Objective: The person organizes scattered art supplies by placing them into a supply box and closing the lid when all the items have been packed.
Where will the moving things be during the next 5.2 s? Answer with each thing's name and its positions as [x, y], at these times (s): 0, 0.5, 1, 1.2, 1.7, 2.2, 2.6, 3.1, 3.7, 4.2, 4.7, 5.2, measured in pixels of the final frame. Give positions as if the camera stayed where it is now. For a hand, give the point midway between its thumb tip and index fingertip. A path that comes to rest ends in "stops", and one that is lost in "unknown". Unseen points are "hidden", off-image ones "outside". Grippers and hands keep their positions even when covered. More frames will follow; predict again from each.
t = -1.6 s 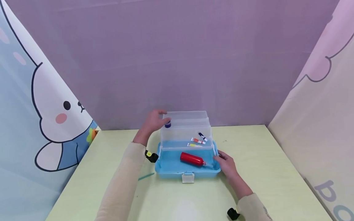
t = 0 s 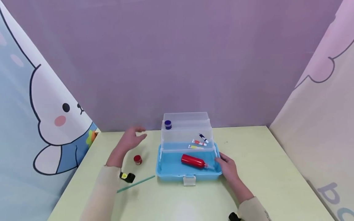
small red paint jar: [138, 160] [138, 160] [138, 160] [138, 160] [138, 160] [138, 160] [138, 160] [137, 158] [138, 157] [140, 152] [143, 147] [142, 140]
left hand: [144, 133] [133, 141] [136, 153] [136, 155] [136, 159] [137, 160] [136, 157] [137, 159] [137, 158] [139, 153] [142, 148] [142, 141]

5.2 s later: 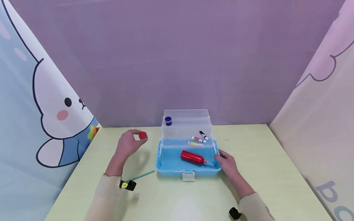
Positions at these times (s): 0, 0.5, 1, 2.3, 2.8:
small red paint jar: [143, 136] [142, 129] [146, 123] [162, 117] [170, 115]
left hand: [142, 137] [142, 130] [146, 124] [162, 118] [171, 116]

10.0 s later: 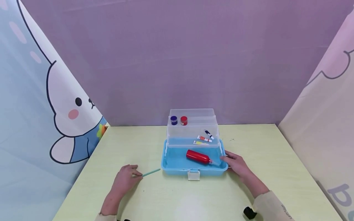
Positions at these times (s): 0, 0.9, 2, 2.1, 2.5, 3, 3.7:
teal paintbrush: [143, 175] [140, 173] [139, 150] [140, 147] [147, 139] [156, 133] [169, 125]
left hand: [140, 177] [137, 174] [135, 152] [136, 149] [143, 140] [153, 132] [166, 124]

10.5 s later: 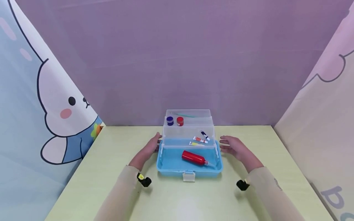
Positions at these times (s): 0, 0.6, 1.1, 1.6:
left hand: [159, 134] [157, 126] [157, 122] [157, 119]
right hand: [221, 138] [217, 128] [217, 127] [217, 124]

